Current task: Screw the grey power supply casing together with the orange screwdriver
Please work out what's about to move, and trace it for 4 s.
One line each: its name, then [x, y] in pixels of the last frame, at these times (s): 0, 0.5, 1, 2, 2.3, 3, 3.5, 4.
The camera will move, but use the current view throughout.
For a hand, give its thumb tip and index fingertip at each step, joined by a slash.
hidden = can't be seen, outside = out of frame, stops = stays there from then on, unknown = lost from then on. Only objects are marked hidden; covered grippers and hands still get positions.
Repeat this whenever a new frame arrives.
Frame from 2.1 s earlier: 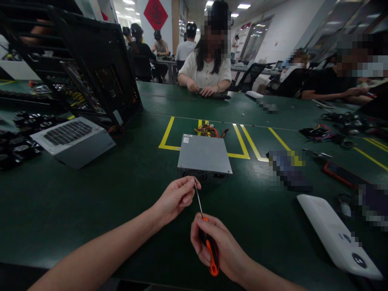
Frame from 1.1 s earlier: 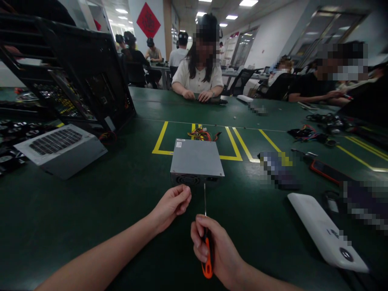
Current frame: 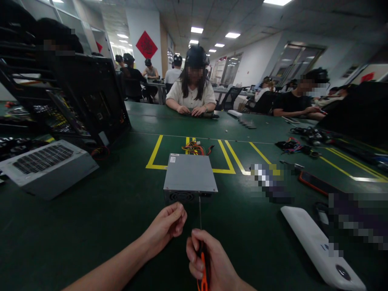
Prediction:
orange and black screwdriver: [202, 253] [203, 254] [203, 254] [202, 254] [202, 251] [195, 250] [198, 246] [194, 244]
left hand: [184, 207]/[180, 219] [185, 208]/[185, 220] [186, 212]/[188, 219] [186, 212]/[188, 218] [186, 212]/[188, 218] [190, 203]/[200, 189] [178, 195]/[189, 184] [176, 195]/[187, 183]
right hand: [194, 231]/[197, 248] [195, 230]/[197, 247] [195, 228]/[197, 243] [194, 229]/[197, 244] [195, 227]/[197, 242] [194, 231]/[186, 231] [194, 230]/[184, 228] [192, 233]/[188, 234]

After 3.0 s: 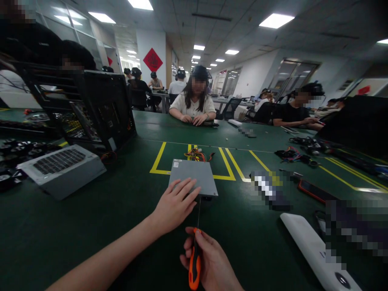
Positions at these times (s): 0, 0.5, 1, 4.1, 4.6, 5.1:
orange and black screwdriver: [196, 247] [199, 244] [196, 242] [192, 239] stops
left hand: [192, 204]/[201, 191] [180, 196]/[191, 186] [179, 196]/[189, 186] [186, 199]/[190, 186] stops
right hand: [196, 228]/[188, 230] [196, 228]/[186, 228] [193, 232]/[189, 234] [188, 272]/[181, 262] unknown

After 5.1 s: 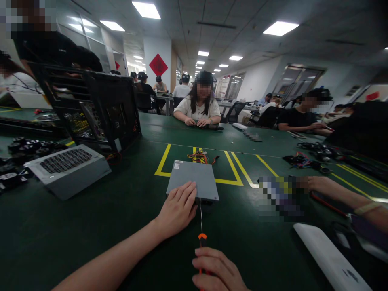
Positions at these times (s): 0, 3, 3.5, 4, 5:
orange and black screwdriver: [203, 248] hidden hidden [212, 249] [210, 254]

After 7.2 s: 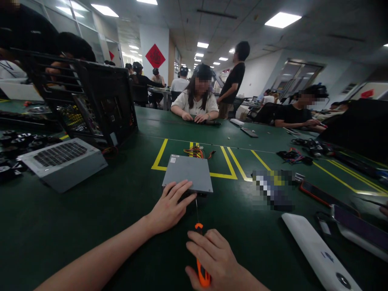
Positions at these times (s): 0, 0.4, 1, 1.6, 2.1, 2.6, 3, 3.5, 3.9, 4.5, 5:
left hand: [184, 204]/[196, 195] [185, 202]/[193, 194] [187, 208]/[193, 200] [193, 201]/[200, 198] [194, 201]/[200, 199] [193, 201]/[200, 198] [191, 203]/[199, 197] stops
right hand: [193, 265]/[189, 248] [195, 264]/[194, 247] [193, 268]/[194, 250] [195, 263]/[196, 247] [196, 263]/[197, 253] [193, 265]/[193, 245] [194, 271]/[194, 248] [195, 266]/[197, 252] [196, 265]/[197, 250] [194, 257]/[193, 242] [201, 250]/[200, 235]

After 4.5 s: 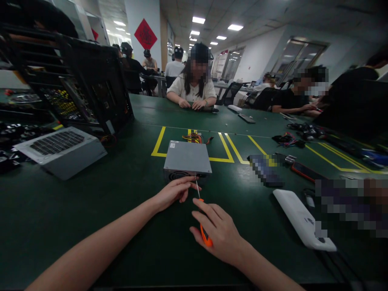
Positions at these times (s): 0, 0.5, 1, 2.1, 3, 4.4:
orange and black screwdriver: [202, 213] [205, 211] [208, 208] [207, 210] [210, 209] [209, 207]
right hand: [197, 226]/[196, 214] [203, 219]/[201, 208] [209, 218]/[208, 207] [207, 218]/[205, 205] [209, 217]/[208, 202] [208, 215]/[207, 201]

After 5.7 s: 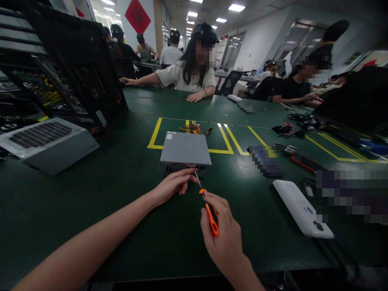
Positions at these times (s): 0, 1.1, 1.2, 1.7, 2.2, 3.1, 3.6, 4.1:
right hand: [206, 213]/[203, 199] [208, 210]/[209, 195] [211, 210]/[205, 199] [207, 212]/[200, 200] [205, 212]/[209, 193] [207, 212]/[207, 199] stops

